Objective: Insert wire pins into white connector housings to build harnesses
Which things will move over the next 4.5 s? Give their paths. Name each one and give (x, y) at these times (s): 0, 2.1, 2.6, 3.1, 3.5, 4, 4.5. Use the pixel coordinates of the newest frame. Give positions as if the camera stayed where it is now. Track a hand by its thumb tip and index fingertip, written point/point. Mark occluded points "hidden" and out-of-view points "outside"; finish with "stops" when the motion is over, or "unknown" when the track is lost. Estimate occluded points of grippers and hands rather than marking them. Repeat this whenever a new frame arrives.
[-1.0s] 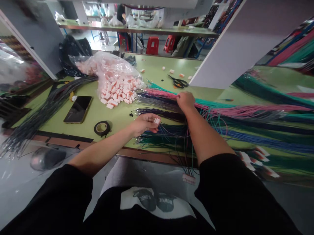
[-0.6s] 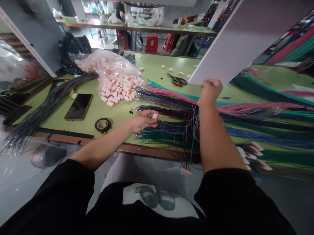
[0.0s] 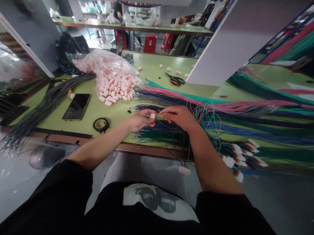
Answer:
white connector housing with wires: (153, 116) (156, 123) (157, 124) (155, 119) stops
pink wire: (197, 110) (189, 121) (185, 122) hidden hidden hidden hidden
teal wire: hidden hidden (218, 100) (215, 106) (211, 112) stops
left hand: (154, 121)/(155, 114) (158, 128)/(159, 122) (157, 131)/(160, 124) (157, 125)/(157, 118) stops

